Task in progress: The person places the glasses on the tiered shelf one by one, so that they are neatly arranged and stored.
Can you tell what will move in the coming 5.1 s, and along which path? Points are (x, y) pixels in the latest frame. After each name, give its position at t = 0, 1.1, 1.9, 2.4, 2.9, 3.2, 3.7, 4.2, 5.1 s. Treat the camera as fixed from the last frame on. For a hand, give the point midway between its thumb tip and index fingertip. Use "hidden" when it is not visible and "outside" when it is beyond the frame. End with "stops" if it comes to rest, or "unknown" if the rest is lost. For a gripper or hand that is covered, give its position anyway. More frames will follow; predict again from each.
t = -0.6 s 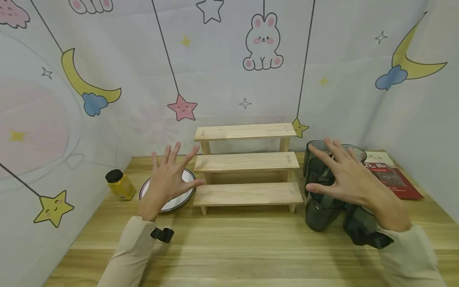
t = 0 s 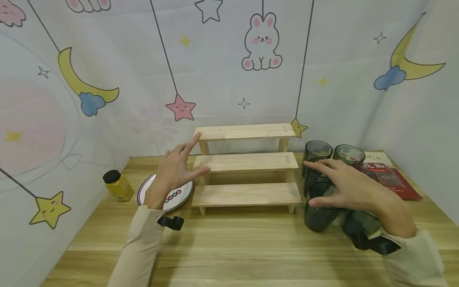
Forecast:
translucent blue glass: (321, 212) (320, 209) (317, 201) (295, 184) (268, 159) (256, 148) (239, 123) (231, 122) (228, 119)
right hand: (301, 181) (306, 199) (300, 188) (286, 173) (265, 154) (252, 138) (236, 123) (225, 123) (231, 111)

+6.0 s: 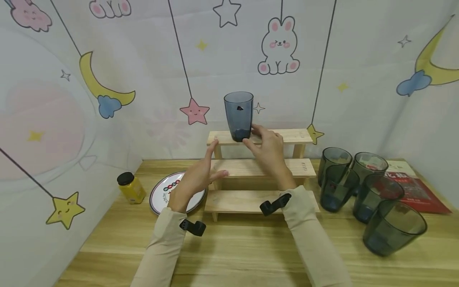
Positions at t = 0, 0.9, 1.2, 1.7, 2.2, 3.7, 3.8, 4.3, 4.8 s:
right hand: (243, 132) (264, 141) (276, 142) (302, 154) (331, 173) (366, 218) (366, 219) (364, 216) (359, 204)

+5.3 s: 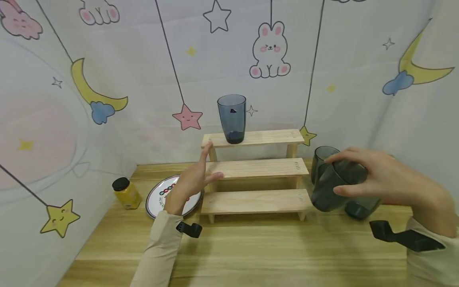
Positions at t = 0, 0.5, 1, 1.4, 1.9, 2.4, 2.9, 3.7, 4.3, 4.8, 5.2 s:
translucent blue glass: (336, 186) (318, 153) (294, 129) (286, 124) (279, 122) (277, 120) (276, 117) stops
right hand: (323, 176) (310, 148) (287, 127) (277, 121) (272, 118) (279, 115) (279, 117) (282, 132) (303, 153) (319, 167) (318, 175)

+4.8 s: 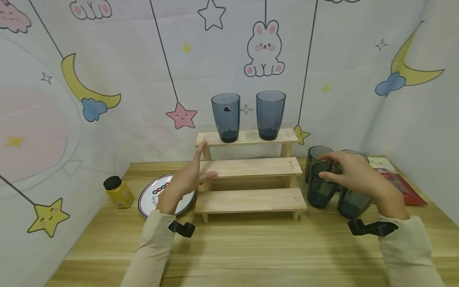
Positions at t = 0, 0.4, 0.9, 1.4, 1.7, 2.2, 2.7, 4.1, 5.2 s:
translucent gray-green glass: (323, 186) (322, 186) (322, 187) (319, 189) (322, 190) (319, 184) (295, 169) (241, 153) (230, 151)
right hand: (312, 166) (311, 175) (308, 176) (305, 180) (305, 179) (304, 173) (284, 158) (236, 142) (231, 147)

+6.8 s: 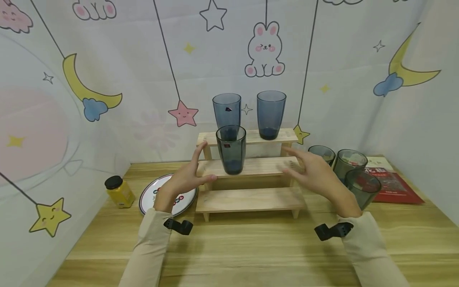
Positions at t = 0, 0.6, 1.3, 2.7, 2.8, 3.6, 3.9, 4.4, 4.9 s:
translucent gray-green glass: (362, 191) (362, 191) (362, 191) (358, 195) (357, 195) (336, 178) (322, 170) (307, 156) (288, 152)
right hand: (278, 159) (312, 162) (338, 177) (342, 182) (341, 182) (321, 166) (311, 159) (300, 145) (282, 137)

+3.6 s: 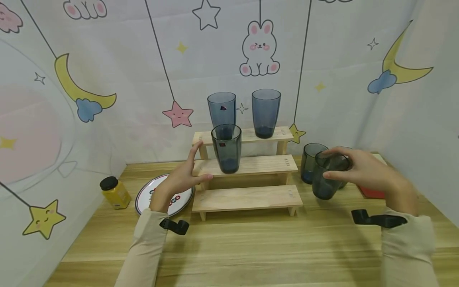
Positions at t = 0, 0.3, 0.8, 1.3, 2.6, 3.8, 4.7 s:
translucent gray-green glass: (330, 176) (316, 168) (301, 154) (283, 151) (267, 147) stops
right hand: (316, 164) (306, 157) (295, 143) (277, 136) (266, 137) (284, 136) (299, 144)

